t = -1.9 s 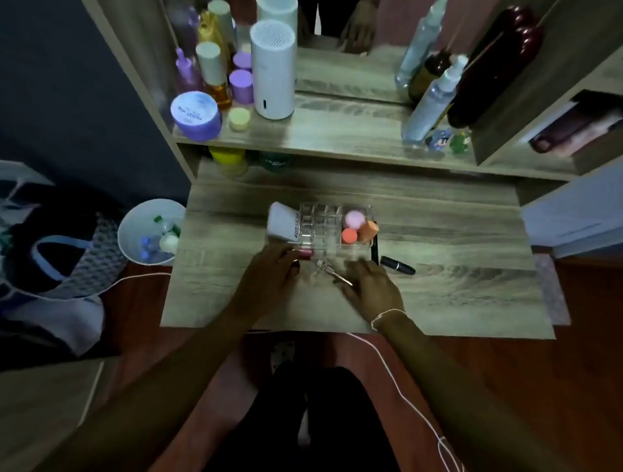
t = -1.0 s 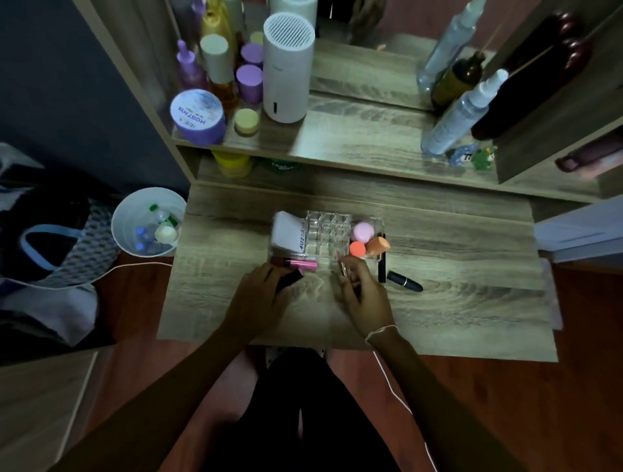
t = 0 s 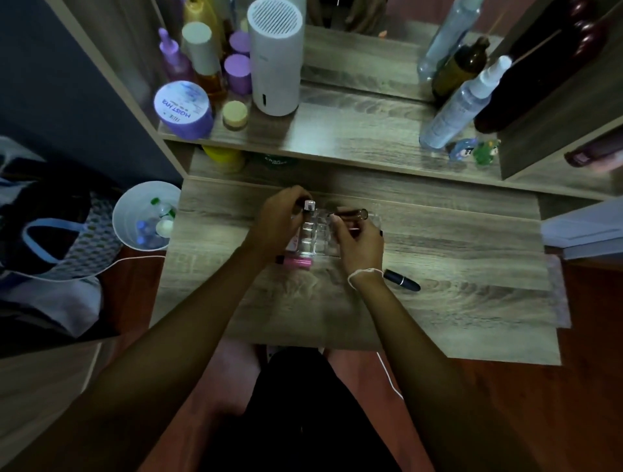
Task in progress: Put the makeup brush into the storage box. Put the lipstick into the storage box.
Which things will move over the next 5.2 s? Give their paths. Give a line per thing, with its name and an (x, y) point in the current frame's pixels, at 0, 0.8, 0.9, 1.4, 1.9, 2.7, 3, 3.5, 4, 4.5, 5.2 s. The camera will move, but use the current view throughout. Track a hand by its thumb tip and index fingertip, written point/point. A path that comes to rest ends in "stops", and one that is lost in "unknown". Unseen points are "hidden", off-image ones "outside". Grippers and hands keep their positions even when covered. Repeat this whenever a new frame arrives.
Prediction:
gold makeup brush: (350, 215) (333, 211) (331, 210) stops
black bullet-shaped lipstick: (402, 280) (402, 280) (402, 280) (402, 280) (402, 280) (404, 281) (403, 281) (418, 274) (423, 283) (382, 283) (327, 236)
slim black makeup tube: (382, 236) (382, 236) (382, 236) (382, 236) (382, 236) (382, 236) (382, 236) (383, 250) (383, 267) (324, 277) (257, 253)
left hand: (305, 213)/(309, 201) (303, 216)/(306, 201) (302, 218)/(304, 203) (307, 221)/(305, 203) (309, 220)/(305, 196) (377, 292)/(384, 278) (379, 285)/(383, 270) (379, 281)/(377, 272) (364, 278)/(365, 264) (322, 297)/(318, 287) (263, 272)/(257, 264)
right hand: (335, 217)/(337, 215) (325, 222)/(326, 213) (327, 223)/(326, 210) (330, 226)/(329, 207) (334, 222)/(335, 202) (417, 293)/(417, 277) (415, 289)/(419, 271) (416, 282)/(423, 280) (419, 288)/(422, 280) (381, 276)/(380, 282) (318, 242)/(323, 227)

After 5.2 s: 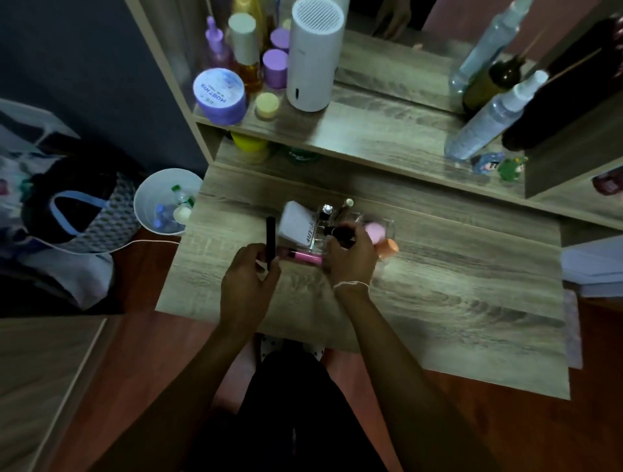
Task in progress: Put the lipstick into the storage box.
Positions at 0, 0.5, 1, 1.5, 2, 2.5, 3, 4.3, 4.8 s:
black bullet-shaped lipstick: (342, 234) (329, 226) (325, 223) stops
slim black makeup tube: (271, 242) (260, 241) (265, 243) (293, 218) (347, 212) (362, 203) (365, 202) (358, 208) (357, 212)
left hand: (275, 261)/(270, 253) (265, 262)/(260, 253) (267, 259)/(262, 246) (306, 228)/(301, 221) (353, 224)/(348, 212) (368, 210)/(366, 198) (367, 205)/(363, 187) (361, 214)/(359, 195) (290, 226)/(282, 211)
right hand: (332, 239)/(339, 225) (320, 233)/(330, 222) (321, 232)/(328, 221) (359, 270)/(362, 270) (355, 262)/(399, 248) (357, 262)/(399, 249) (358, 265)/(392, 251) (357, 267)/(392, 251) (346, 285)/(354, 272)

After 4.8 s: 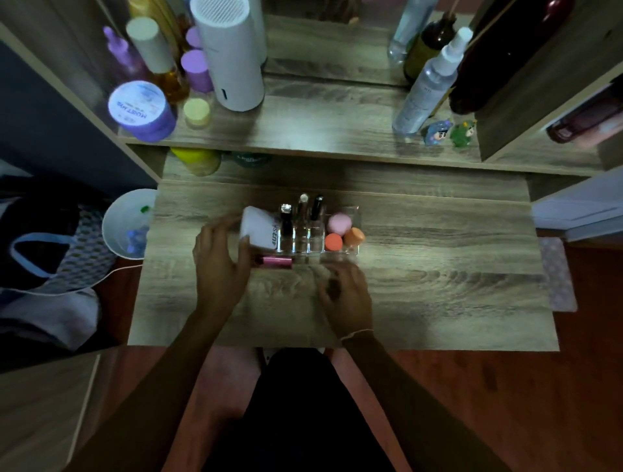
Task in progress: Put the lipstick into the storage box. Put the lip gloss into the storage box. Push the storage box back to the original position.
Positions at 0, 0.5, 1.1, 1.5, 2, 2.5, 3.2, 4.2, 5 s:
pink lip gloss tube: (273, 261) (266, 267) (320, 241) (315, 229) (311, 230) (309, 220) stops
left hand: (246, 235)/(237, 220) (240, 274)/(230, 242) (250, 278)/(238, 243) (253, 281)/(239, 244) (253, 280)/(238, 243) (254, 280)/(238, 243) (254, 281)/(238, 242) (252, 273)/(230, 232) (253, 278)/(238, 231)
right hand: (319, 282)/(325, 267) (274, 278)/(276, 258) (302, 243)/(309, 238) (299, 228)/(308, 224) (299, 232)/(305, 228) (306, 236)/(307, 226) (311, 238)/(310, 226) (323, 274)/(362, 246) (327, 266)/(360, 240)

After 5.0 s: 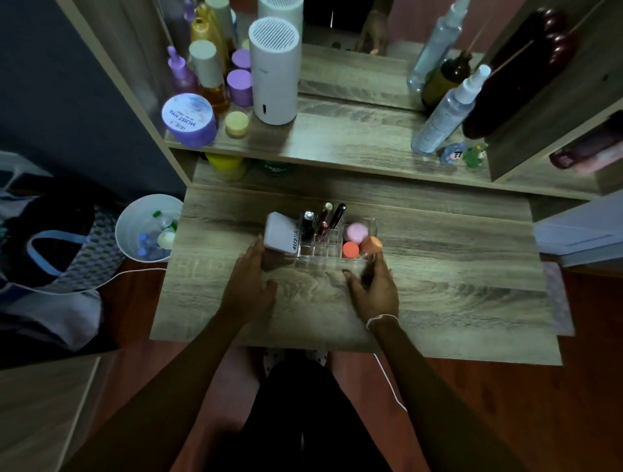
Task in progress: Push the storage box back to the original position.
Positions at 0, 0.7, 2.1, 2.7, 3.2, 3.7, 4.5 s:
clear acrylic storage box: (321, 239) (332, 240) (367, 236) (381, 235) (395, 237) (412, 239) (440, 240)
left hand: (273, 280)/(262, 235) (283, 281)/(274, 234) (324, 271)/(322, 228) (339, 269)/(337, 228) (353, 270)/(351, 228) (369, 270)/(365, 229) (397, 270)/(391, 233)
right hand: (345, 272)/(375, 249) (362, 265)/(385, 247) (402, 260)/(421, 249) (417, 261)/(436, 248) (434, 262)/(450, 250) (448, 264)/(466, 251) (475, 263)/(491, 250)

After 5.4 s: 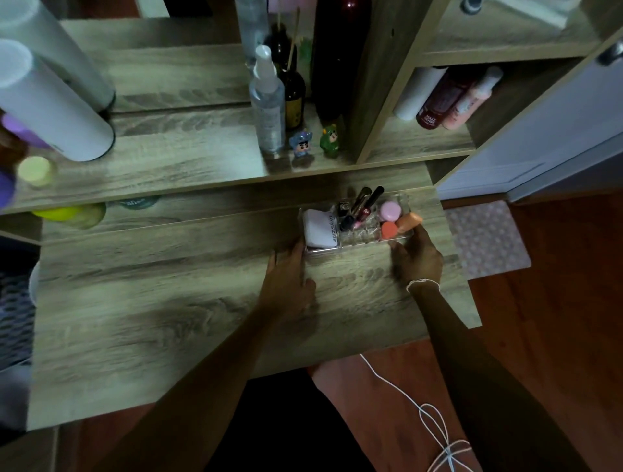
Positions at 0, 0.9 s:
right hand: (394, 242)/(406, 225) (394, 254)/(412, 242)

